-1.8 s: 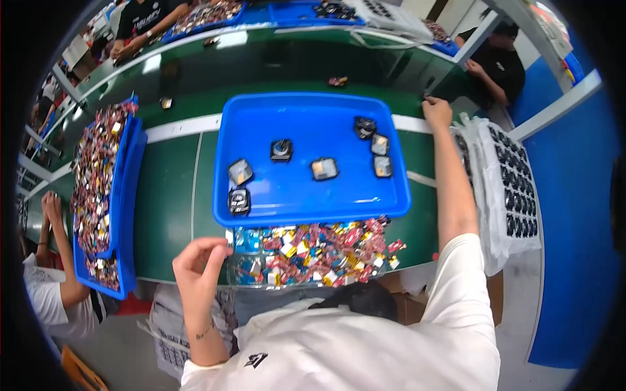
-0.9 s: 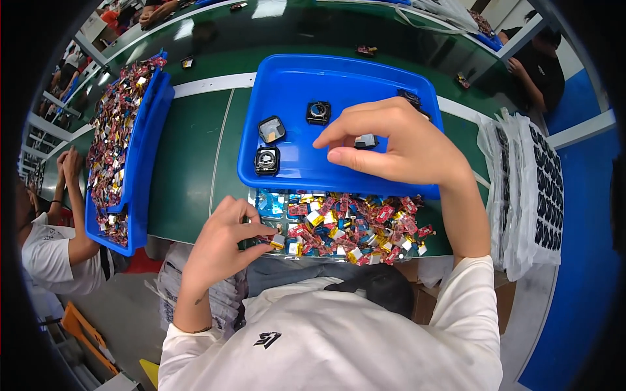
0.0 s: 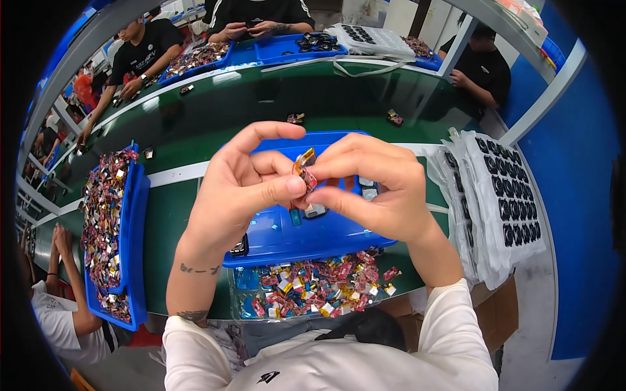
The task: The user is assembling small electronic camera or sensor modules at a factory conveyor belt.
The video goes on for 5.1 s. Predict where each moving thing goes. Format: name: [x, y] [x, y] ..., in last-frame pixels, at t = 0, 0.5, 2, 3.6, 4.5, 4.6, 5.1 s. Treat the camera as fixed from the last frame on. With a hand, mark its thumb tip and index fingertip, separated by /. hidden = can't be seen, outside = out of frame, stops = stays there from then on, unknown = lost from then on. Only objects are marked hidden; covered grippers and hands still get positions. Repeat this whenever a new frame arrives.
red circuit board with battery: [306, 178] [302, 187] [281, 190] [278, 168] [295, 151] [299, 154] [301, 155]
black square watch case: [314, 209] [314, 209] [314, 209] [297, 164] [308, 150] [310, 152] [315, 155]
left hand: [302, 177]/[300, 130] [302, 202]/[305, 148] [301, 195]/[297, 192] [285, 157]/[286, 161] [289, 160]/[282, 160] [294, 165]/[287, 164] [297, 159]/[295, 162]
right hand: [316, 196]/[316, 178] [319, 188]/[316, 187] [316, 177]/[318, 188] [300, 165]/[300, 146] [314, 140]/[313, 125] [315, 142]/[312, 128] [311, 151]/[313, 139]

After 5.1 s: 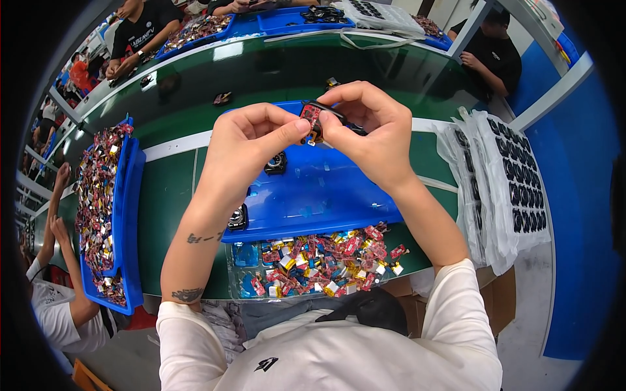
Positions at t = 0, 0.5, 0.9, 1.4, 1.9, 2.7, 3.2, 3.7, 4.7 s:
red circuit board with battery: [312, 115] [364, 73] [416, 100] [386, 100] stops
black square watch case: [328, 117] [369, 76] [419, 99] [386, 101] stops
red circuit board with battery: hidden hidden hidden hidden [279, 217] [296, 130] [292, 134] [274, 100] [304, 136]
red circuit board with battery: hidden hidden hidden hidden [286, 218] [307, 128] [308, 126] [301, 185] [264, 184]
left hand: [306, 124]/[302, 127] [263, 98]/[257, 99] [244, 83]/[249, 97] [265, 87]/[258, 131] [280, 138]/[276, 143] [272, 140]/[271, 139] [268, 139]/[263, 140] [260, 113]/[258, 120] [284, 131]/[289, 138]
right hand: [321, 116]/[323, 102] [375, 65]/[374, 57] [423, 93]/[428, 95] [306, 251]/[297, 244] [293, 204]/[291, 197] [305, 142]/[303, 126] [321, 140]/[325, 137] [323, 159]/[329, 150] [323, 133]/[324, 122]

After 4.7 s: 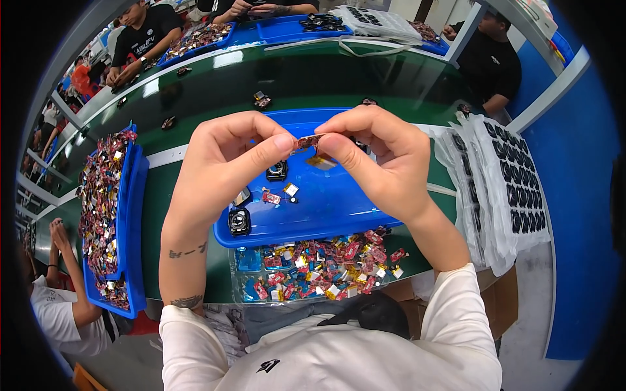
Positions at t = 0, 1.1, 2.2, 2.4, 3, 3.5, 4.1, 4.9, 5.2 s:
red circuit board with battery: [307, 143] [275, 152] [254, 117] [246, 119] [262, 135] [260, 134] [293, 119] [305, 120] [301, 126]
black square watch case: [277, 170] hidden [272, 169] [276, 141] [288, 128] [284, 134] [292, 123] [309, 121] [305, 129]
left hand: [288, 138]/[292, 145] [305, 164]/[298, 151] [266, 129]/[264, 121] [253, 119]/[254, 121] [281, 123]/[280, 129] [281, 121]/[279, 128] [288, 128]/[284, 128] [299, 129]/[290, 123] [297, 134]/[290, 128]
right hand: [324, 140]/[326, 130] [326, 148]/[322, 145] [284, 175]/[271, 154] [290, 151]/[289, 139] [299, 130]/[292, 102] [295, 130]/[289, 111] [313, 113]/[312, 102] [312, 122]/[323, 111] [306, 127]/[316, 117]

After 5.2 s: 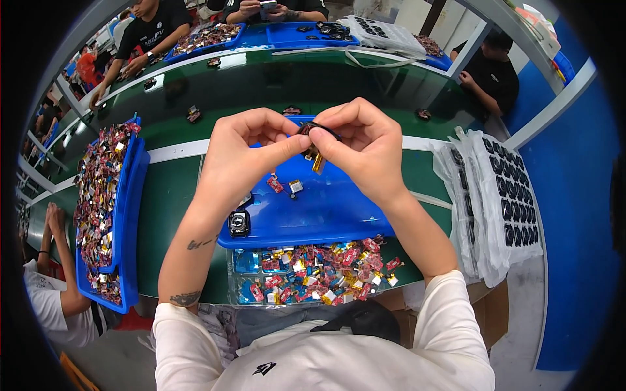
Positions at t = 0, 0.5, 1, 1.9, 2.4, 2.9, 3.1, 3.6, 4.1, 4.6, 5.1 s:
red circuit board with battery: [307, 132] [264, 104] [295, 162] [308, 176] [447, 89] [438, 98] [435, 102] [425, 111] stops
black square watch case: [319, 135] [276, 110] [301, 170] [305, 185] [447, 88] [438, 98] [435, 101] [425, 111] stops
red circuit board with battery: [275, 184] [275, 184] [275, 184] [275, 184] [275, 184] [275, 184] [275, 184] [275, 184] [275, 184] [282, 180] [296, 153]
black watch case with circuit board fitted: [423, 114] [423, 114] [423, 114] [423, 114] [423, 114] [423, 114] [423, 114] [375, 95] [308, 100] [304, 96] [304, 96]
left hand: [304, 140]/[297, 134] [259, 108]/[252, 105] [290, 159]/[286, 155] [290, 161]/[295, 123] [278, 136]/[285, 101] [280, 129]/[283, 100] [279, 126]/[285, 92] [263, 122]/[268, 91] [259, 107]/[266, 89] [274, 127]/[279, 116] [292, 149]/[295, 144]
right hand: [314, 133]/[323, 124] [356, 163]/[342, 153] [332, 172]/[313, 160] [331, 178]/[318, 175] [422, 110]/[424, 105] [433, 115]/[438, 119] [431, 117]/[443, 124] [371, 110]/[390, 99] [321, 111]/[324, 96] [285, 188]/[281, 181] [315, 150]/[319, 133]

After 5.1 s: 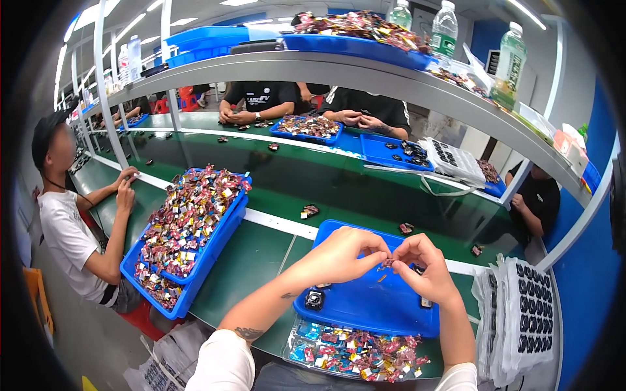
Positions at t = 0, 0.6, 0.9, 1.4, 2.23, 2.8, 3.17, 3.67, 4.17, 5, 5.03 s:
red circuit board with battery: [387, 262] [399, 257] [387, 248] [381, 254] [376, 251] [377, 252] [385, 253] [383, 253] [401, 248] [405, 253] [405, 252]
black square watch case: hidden hidden hidden hidden [417, 267] [401, 256] [400, 257] [400, 258] [413, 248] [411, 256] [411, 255]
black square watch case: hidden hidden hidden hidden [412, 272] [381, 295] stops
right hand: [396, 262]/[402, 252] [402, 261]/[406, 249] [407, 253]/[403, 243] [407, 261]/[407, 263] [414, 264]/[416, 252] [402, 253]/[398, 241] [399, 257]/[398, 241] [400, 254]/[398, 242] [414, 242]/[415, 231] [407, 254]/[414, 248] [407, 254]/[415, 248]

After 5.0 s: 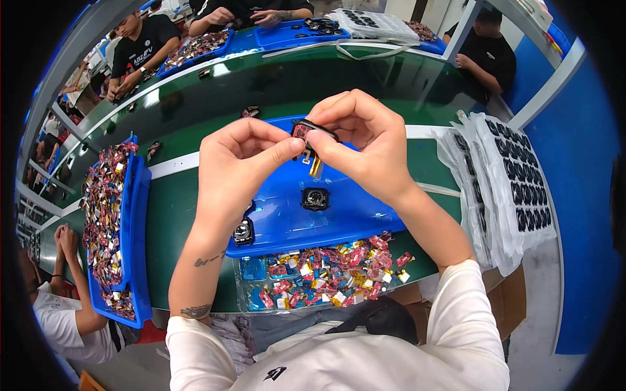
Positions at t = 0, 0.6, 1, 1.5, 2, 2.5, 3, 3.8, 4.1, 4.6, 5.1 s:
red circuit board with battery: [303, 133] [301, 133] [301, 134] [305, 125] [303, 133] [289, 133] [354, 81] [403, 113] stops
black square watch case: [315, 134] [315, 138] [309, 138] [309, 130] [308, 136] [294, 144] [355, 89] [403, 113] stops
red circuit board with battery: hidden hidden hidden hidden hidden hidden hidden hidden [348, 255] [340, 244] [301, 168]
left hand: [297, 144]/[293, 136] [298, 143]/[293, 136] [296, 144]/[293, 132] [300, 141]/[294, 124] [300, 145]/[297, 128] [279, 137]/[279, 123] [257, 117]/[260, 98] [248, 107]/[260, 120] [244, 103]/[255, 149] [296, 168]/[290, 167] [293, 167]/[270, 162]
right hand: [312, 135]/[321, 122] [309, 134]/[314, 117] [311, 130]/[316, 114] [319, 119]/[314, 101] [320, 126]/[316, 111] [312, 142]/[299, 124] [369, 86]/[361, 82] [406, 130]/[402, 128] [346, 263]/[353, 245] [350, 233]/[348, 230] [306, 153]/[299, 152]

